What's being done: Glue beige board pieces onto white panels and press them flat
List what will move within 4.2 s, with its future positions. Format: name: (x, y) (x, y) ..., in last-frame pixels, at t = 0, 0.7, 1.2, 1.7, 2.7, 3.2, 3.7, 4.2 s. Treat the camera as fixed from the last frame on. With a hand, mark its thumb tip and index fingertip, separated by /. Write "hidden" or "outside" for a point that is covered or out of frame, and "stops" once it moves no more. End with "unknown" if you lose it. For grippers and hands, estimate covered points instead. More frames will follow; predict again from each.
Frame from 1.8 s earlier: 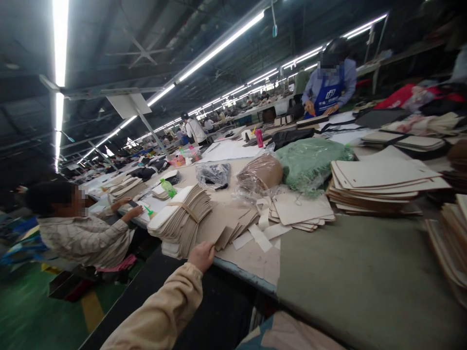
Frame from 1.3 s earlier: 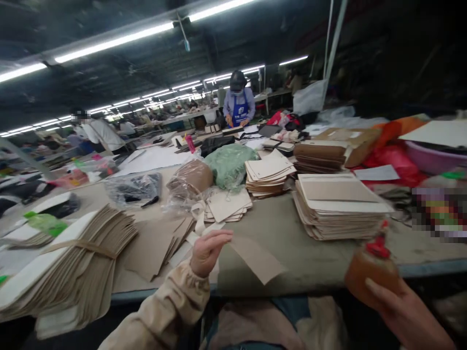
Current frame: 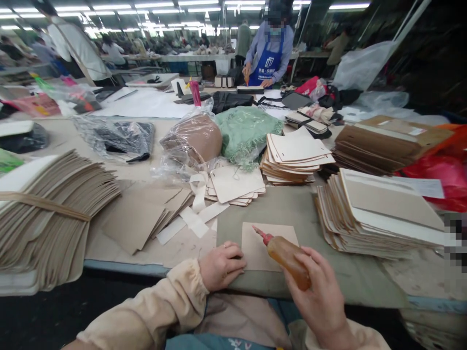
amber glue bottle with red nozzle: (287, 260) (274, 256) (312, 263) (306, 261) (326, 268) (297, 271) (299, 285) (304, 285)
right hand: (288, 267)/(294, 256) (285, 267)/(276, 258) (319, 276)/(313, 265) (314, 275)/(307, 264) (328, 275)/(336, 267) (306, 279)/(303, 272) (314, 291)/(300, 284) (311, 292)/(311, 282)

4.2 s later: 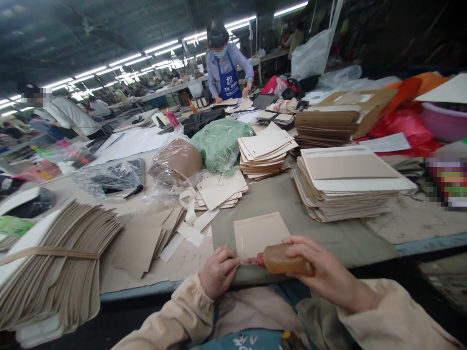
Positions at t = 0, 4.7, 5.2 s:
beige board piece: (262, 236) (317, 226) (270, 225)
amber glue bottle with red nozzle: (285, 260) (420, 216) (420, 216)
white panel: (223, 188) (267, 244) (268, 253)
left hand: (236, 264)/(242, 264) (252, 283)/(251, 268) (233, 231)/(234, 240)
right hand: (293, 264)/(289, 255) (334, 261)/(323, 252) (294, 257)/(268, 239)

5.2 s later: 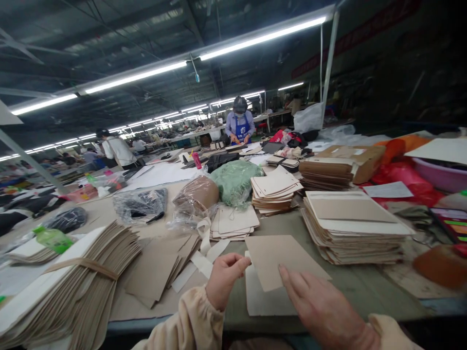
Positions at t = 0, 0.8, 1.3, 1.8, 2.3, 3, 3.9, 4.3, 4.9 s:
beige board piece: (283, 260) (279, 292) (277, 272) stops
left hand: (250, 257)/(250, 267) (245, 283)/(239, 294) (251, 271)/(248, 279) (250, 268)/(247, 276) stops
right hand: (306, 288)/(281, 268) (312, 296)/(306, 287) (305, 270)/(301, 267) (303, 271)/(301, 269) stops

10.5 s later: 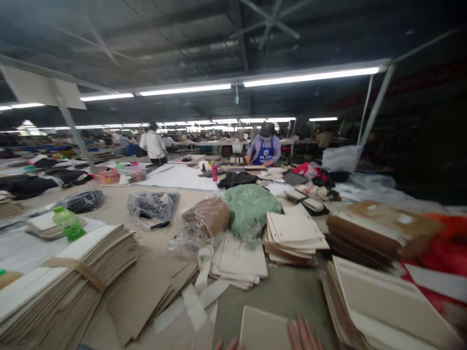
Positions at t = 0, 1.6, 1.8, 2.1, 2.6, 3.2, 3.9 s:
left hand: outside/(248, 331) outside stops

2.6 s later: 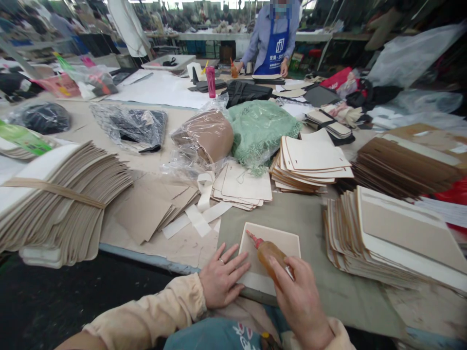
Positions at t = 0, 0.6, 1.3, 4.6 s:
amber glue bottle with red nozzle: (272, 260) (319, 285) (283, 271) hidden
left hand: (240, 285)/(251, 266) (238, 280)/(252, 266) (238, 280)/(253, 266) (217, 243)/(209, 240)
right hand: (282, 273)/(270, 260) (327, 298)/(320, 282) (294, 281)/(285, 264) (295, 302)/(302, 262)

